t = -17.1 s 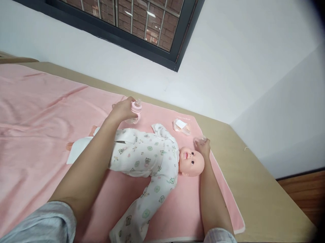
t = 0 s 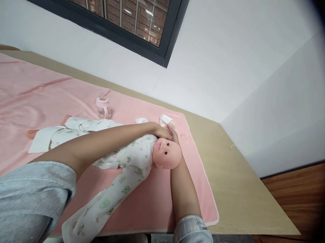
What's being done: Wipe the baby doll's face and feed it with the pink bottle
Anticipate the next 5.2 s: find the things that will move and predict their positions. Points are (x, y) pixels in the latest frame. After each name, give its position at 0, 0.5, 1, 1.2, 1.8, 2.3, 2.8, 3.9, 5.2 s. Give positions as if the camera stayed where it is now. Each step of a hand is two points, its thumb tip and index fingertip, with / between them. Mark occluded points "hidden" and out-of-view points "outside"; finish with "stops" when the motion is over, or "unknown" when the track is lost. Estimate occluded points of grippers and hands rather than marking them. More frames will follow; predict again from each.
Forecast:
baby doll in white printed pajamas: (124, 151) (125, 152) (124, 145) (123, 144) (115, 137) stops
small white wipe: (166, 119) (166, 119) (166, 119) (166, 119) (166, 119) (171, 129) (165, 129) (164, 126) (157, 154)
left hand: (169, 142)/(166, 141) (169, 142)/(166, 142) (161, 110)/(165, 113) (154, 114)/(158, 117) (138, 97)/(142, 102) (150, 113)/(154, 108) (156, 127)/(163, 118) (162, 122)/(163, 120) (157, 149)/(156, 149)

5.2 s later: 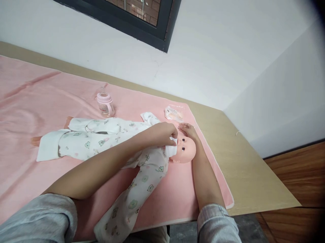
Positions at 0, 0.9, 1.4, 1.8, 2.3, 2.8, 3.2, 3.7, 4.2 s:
small white wipe: (172, 148) (171, 141) (174, 137) (175, 139) (175, 141) (175, 140) (176, 147) (174, 149) (171, 146)
left hand: (173, 144)/(171, 144) (169, 137)/(172, 138) (172, 134)/(175, 136) (173, 134)/(178, 137) (173, 137)/(178, 140) (172, 134)/(176, 137) (173, 142)/(174, 145) (171, 143)/(170, 146) (166, 141)/(167, 145)

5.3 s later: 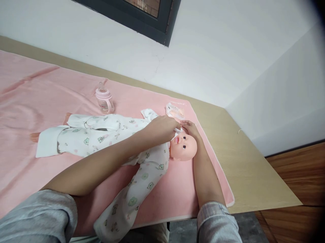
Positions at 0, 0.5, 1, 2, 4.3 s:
small white wipe: (177, 132) (178, 139) (172, 131) (159, 113) (176, 108)
right hand: (182, 124)/(183, 122) (182, 124)/(182, 122) (182, 124)/(182, 122) (166, 121)/(159, 120) unknown

